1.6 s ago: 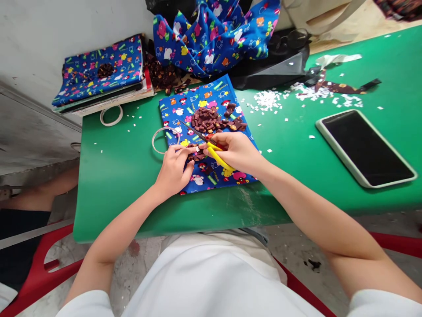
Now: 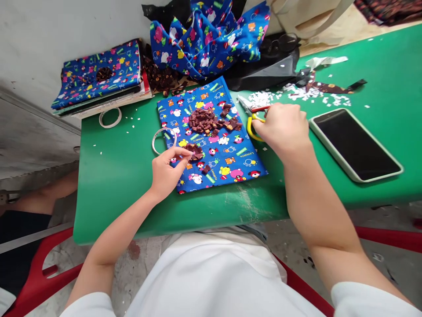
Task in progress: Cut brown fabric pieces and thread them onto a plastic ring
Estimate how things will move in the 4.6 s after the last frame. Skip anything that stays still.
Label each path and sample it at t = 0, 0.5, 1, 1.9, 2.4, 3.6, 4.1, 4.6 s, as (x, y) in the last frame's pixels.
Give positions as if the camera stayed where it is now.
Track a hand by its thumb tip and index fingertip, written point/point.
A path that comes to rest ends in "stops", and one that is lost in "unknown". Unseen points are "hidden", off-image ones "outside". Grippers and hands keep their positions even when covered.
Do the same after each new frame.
small brown fabric piece: (204, 168) (203, 165) (199, 157) (194, 154) (192, 156) (193, 158) (194, 160) (193, 162)
left hand: (190, 155)/(190, 156) (188, 156)/(189, 157) (193, 157)/(189, 157) (194, 155)/(186, 156) (192, 155)/(185, 155) (191, 161)/(193, 163) (190, 164)/(194, 165) (191, 166)/(191, 172)
right hand: (256, 120)/(266, 117) (209, 168)/(204, 169) (199, 160)/(204, 157) (192, 155)/(193, 151) (191, 157)/(192, 154) (197, 157)/(196, 161) (197, 161)/(200, 167) (195, 164)/(200, 167)

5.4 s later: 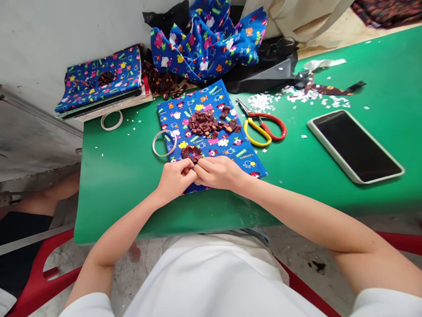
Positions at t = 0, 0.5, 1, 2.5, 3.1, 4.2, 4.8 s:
left hand: (193, 172)/(189, 178) (193, 172)/(188, 178) (194, 161)/(193, 168) (195, 163)/(193, 168) stops
right hand: (192, 171)/(203, 175) (193, 170)/(201, 174) (197, 157)/(199, 162) (196, 160)/(197, 165) (197, 159)/(198, 167) stops

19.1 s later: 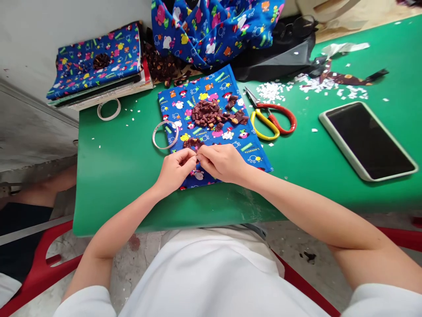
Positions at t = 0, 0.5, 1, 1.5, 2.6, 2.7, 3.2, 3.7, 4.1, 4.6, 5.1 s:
right hand: (200, 155)/(201, 162) (200, 155)/(200, 159) (201, 153)/(201, 161) (201, 153)/(203, 160) (202, 160)/(207, 165) (202, 160)/(208, 165) (201, 162)/(209, 165) stops

